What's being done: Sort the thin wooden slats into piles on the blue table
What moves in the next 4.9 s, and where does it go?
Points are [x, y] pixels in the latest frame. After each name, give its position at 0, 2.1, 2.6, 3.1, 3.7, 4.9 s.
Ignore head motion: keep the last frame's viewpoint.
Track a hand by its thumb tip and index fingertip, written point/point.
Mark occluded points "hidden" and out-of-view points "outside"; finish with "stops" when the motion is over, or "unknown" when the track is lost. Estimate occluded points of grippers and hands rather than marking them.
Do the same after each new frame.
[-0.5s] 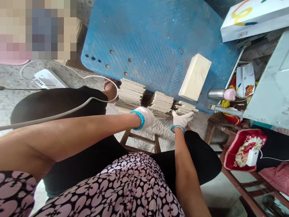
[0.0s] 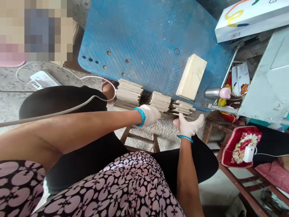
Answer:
thin pale wooden slat: [182, 116] [197, 73] [197, 76] stops
thin pale wooden slat: hidden hidden hidden [181, 113] [181, 111] [185, 96]
left hand: [153, 122]/[155, 120] [165, 104]/[160, 107] [170, 108]/[164, 110] [170, 113]/[167, 112] [169, 113]/[166, 114] [177, 107]/[173, 109]
right hand: [181, 114]/[202, 115] [182, 83]/[197, 82] [197, 103]/[203, 105] [176, 111]/[192, 113] [174, 110]/[189, 112] unknown

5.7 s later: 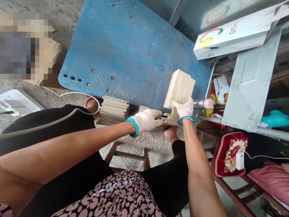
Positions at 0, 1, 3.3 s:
thin pale wooden slat: [184, 95] [181, 89] [188, 81]
left hand: [162, 121]/[158, 123] [152, 126]/[148, 127] [163, 116]/[164, 117]
right hand: [172, 102]/[188, 97] [180, 93]/[192, 94] [183, 104]/[182, 104]

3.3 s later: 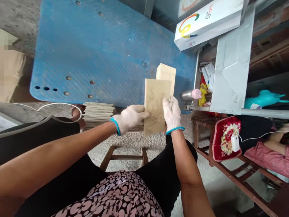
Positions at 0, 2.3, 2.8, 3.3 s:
thin pale wooden slat: [157, 106] hidden hidden [174, 88]

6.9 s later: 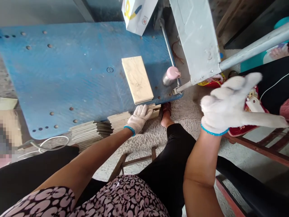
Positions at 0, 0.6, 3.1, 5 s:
left hand: [142, 118]/[151, 111] [143, 120]/[149, 111] [144, 136]/[147, 133] [49, 123]/[66, 114]
right hand: [236, 89]/[221, 78] [188, 70]/[176, 72] unknown

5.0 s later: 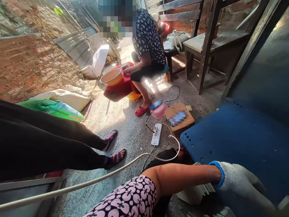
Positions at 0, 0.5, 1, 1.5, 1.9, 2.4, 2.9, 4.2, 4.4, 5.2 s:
thin pale wooden slat: hidden hidden [282, 210] outside outside outside outside outside stops

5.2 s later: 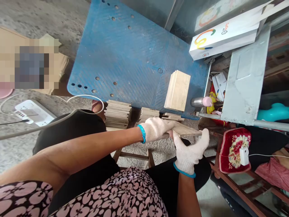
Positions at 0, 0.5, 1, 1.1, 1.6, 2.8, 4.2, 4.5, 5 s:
thin pale wooden slat: [184, 129] [174, 121] [172, 112] [175, 110] [182, 92] stops
thin pale wooden slat: hidden hidden hidden hidden hidden hidden [171, 121] [180, 128] [189, 128]
left hand: [169, 135]/[173, 126] [168, 125]/[162, 129] [168, 114]/[160, 119] [168, 112]/[165, 117] [162, 119]/[160, 120] [154, 123]/[155, 119] [154, 125]/[154, 124] [163, 129]/[164, 124] [170, 132]/[169, 130]
right hand: [176, 132]/[206, 129] [166, 130]/[189, 123] [158, 125]/[178, 115] [162, 120]/[179, 112] [173, 96]/[189, 93] unknown

